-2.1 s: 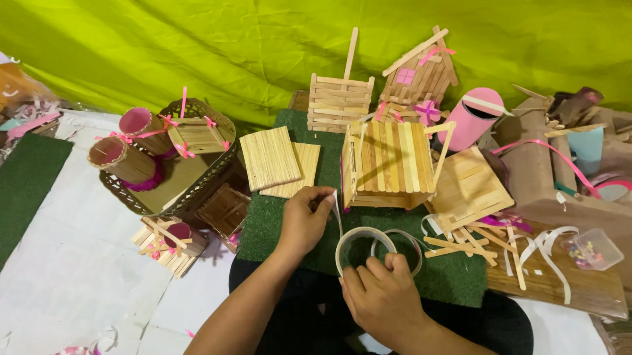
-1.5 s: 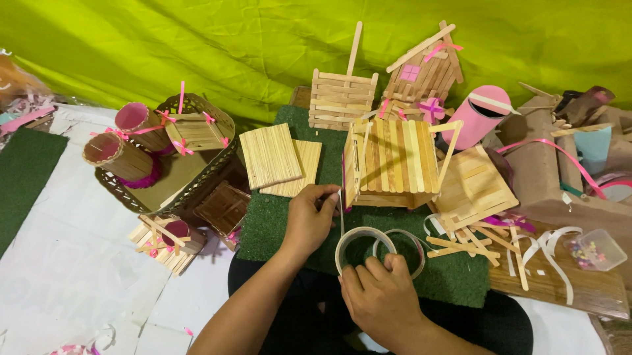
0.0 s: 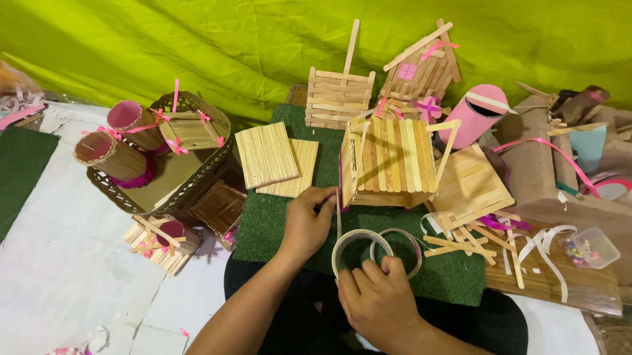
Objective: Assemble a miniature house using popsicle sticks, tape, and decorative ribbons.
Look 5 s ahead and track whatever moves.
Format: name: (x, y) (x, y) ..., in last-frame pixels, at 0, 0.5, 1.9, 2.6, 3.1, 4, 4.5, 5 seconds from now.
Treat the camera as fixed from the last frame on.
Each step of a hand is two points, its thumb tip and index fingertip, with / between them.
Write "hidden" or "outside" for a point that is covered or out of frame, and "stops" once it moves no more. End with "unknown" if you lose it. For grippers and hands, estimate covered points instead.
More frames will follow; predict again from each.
left hand: (334, 197)/(339, 189) (334, 198)/(339, 189) (336, 198)/(331, 179) (321, 211)/(329, 197) (338, 211)/(338, 196) (345, 204)/(335, 222) (354, 207)/(332, 225) (347, 212)/(329, 232)
right hand: (339, 273)/(353, 292) (339, 275)/(353, 292) (339, 275)/(353, 289) (339, 276)/(356, 288) (340, 275)/(353, 286) (351, 274)/(360, 291) stops

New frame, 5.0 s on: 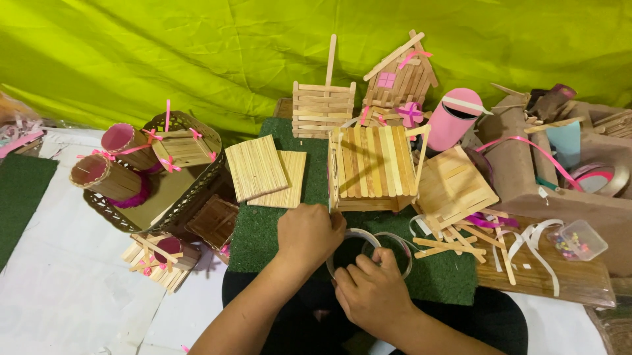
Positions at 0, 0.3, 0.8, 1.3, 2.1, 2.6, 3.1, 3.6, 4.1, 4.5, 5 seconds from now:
wide white tape roll: (354, 254) (355, 254) (357, 252) (359, 251) (363, 249) (370, 246) (385, 244) (423, 238) (442, 228) (441, 215) (443, 209)
left hand: (335, 215)/(319, 235) (336, 211)/(322, 233) (342, 207)/(322, 233) (324, 226)/(344, 214) (330, 210)/(340, 205) (333, 216)/(327, 215) (327, 212)/(328, 212) (334, 215)/(332, 217) (322, 211)/(322, 211) (327, 209)/(327, 209) (336, 209)/(333, 207)
right hand: (338, 274)/(351, 288) (341, 273)/(353, 289) (338, 272)/(352, 285) (340, 274)/(355, 283) (342, 272)/(359, 283) (349, 268)/(364, 275) (360, 264)/(376, 268) (393, 253)/(414, 261) (414, 248)/(439, 253) (424, 237)/(433, 238) (424, 230)/(431, 229)

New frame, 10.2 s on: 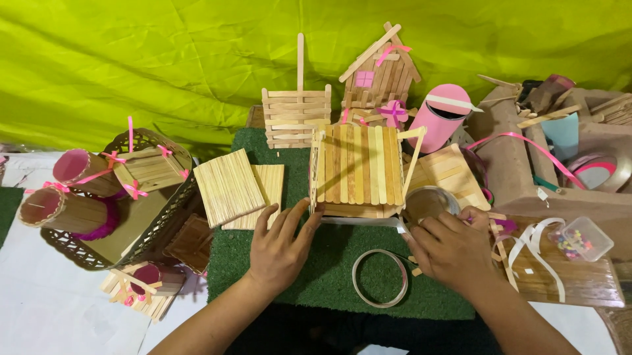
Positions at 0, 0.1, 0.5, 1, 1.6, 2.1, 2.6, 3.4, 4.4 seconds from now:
wide white tape roll: (431, 210) (430, 210) (431, 211) (430, 211) (429, 209) (430, 212) (431, 213) (432, 224) (432, 224)
square popsicle stick panel with cross braces: (442, 182) (442, 182) (442, 182) (442, 182) (442, 182) (442, 182) (442, 182) (445, 190) (454, 204)
left hand: (315, 218)/(319, 212) (315, 218)/(320, 210) (316, 223)/(322, 208) (383, 229)/(376, 211) (379, 220)/(374, 223) (383, 218)/(375, 218) (385, 218)/(376, 220) (384, 223)/(378, 210) (397, 223)/(381, 218)
right hand: (409, 229)/(414, 234) (411, 230)/(414, 235) (408, 229)/(417, 236) (409, 227)/(418, 235) (415, 229)/(416, 233) (412, 231)/(416, 227) (421, 236)/(424, 232) (494, 211)/(490, 189) (540, 169)/(534, 164)

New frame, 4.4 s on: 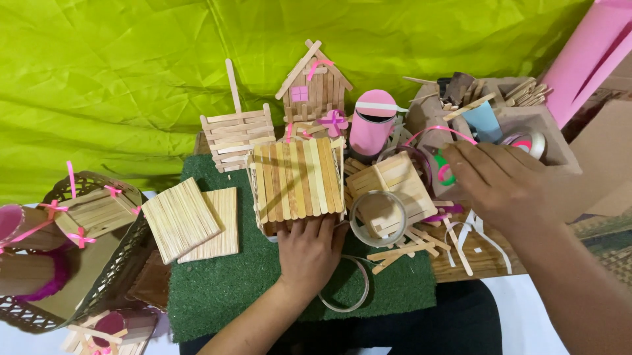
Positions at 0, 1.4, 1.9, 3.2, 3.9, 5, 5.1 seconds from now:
green-handled scissors: (445, 170) (398, 323) (380, 301) (384, 182) (376, 197) (363, 198) (367, 197)
left hand: (346, 223)/(331, 221) (384, 322)/(373, 314) (357, 291)/(359, 279) (281, 219)/(251, 198) (259, 212)/(265, 196) (287, 264)/(251, 247) (309, 269)/(295, 257)
right hand: (453, 154)/(447, 151) (400, 302)/(392, 292) (399, 298)/(387, 289) (391, 207)/(389, 170) (384, 215)/(380, 181) (369, 214)/(369, 182) (369, 212)/(370, 177)

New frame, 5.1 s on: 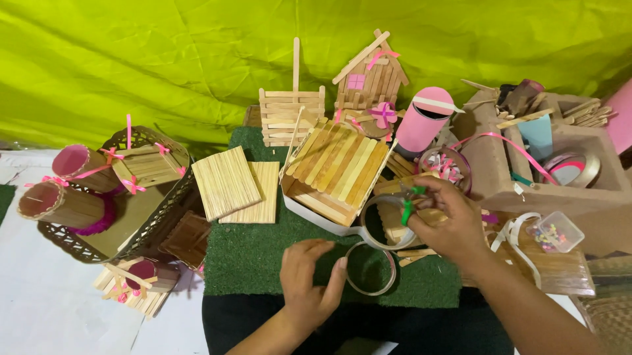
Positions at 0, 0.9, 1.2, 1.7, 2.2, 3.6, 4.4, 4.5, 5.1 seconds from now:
green-handled scissors: (408, 201) (380, 236) (360, 237) hidden hidden (445, 274) (400, 297) (408, 296) (395, 268)
left hand: (344, 261)/(332, 246) (352, 236)/(343, 231) (348, 242)/(333, 237) (368, 262)/(360, 248) (365, 265)/(356, 272) (353, 242)/(338, 228) (355, 240)/(346, 220) (353, 245)/(347, 223) (355, 264)/(337, 277)
right hand: (407, 216)/(414, 181) (432, 229)/(401, 222) (428, 238)/(401, 237) (387, 232)/(379, 243) (371, 235)/(366, 249) (467, 298)/(447, 258) (409, 328)/(400, 289) (415, 327)/(407, 288) (399, 286)/(413, 254)

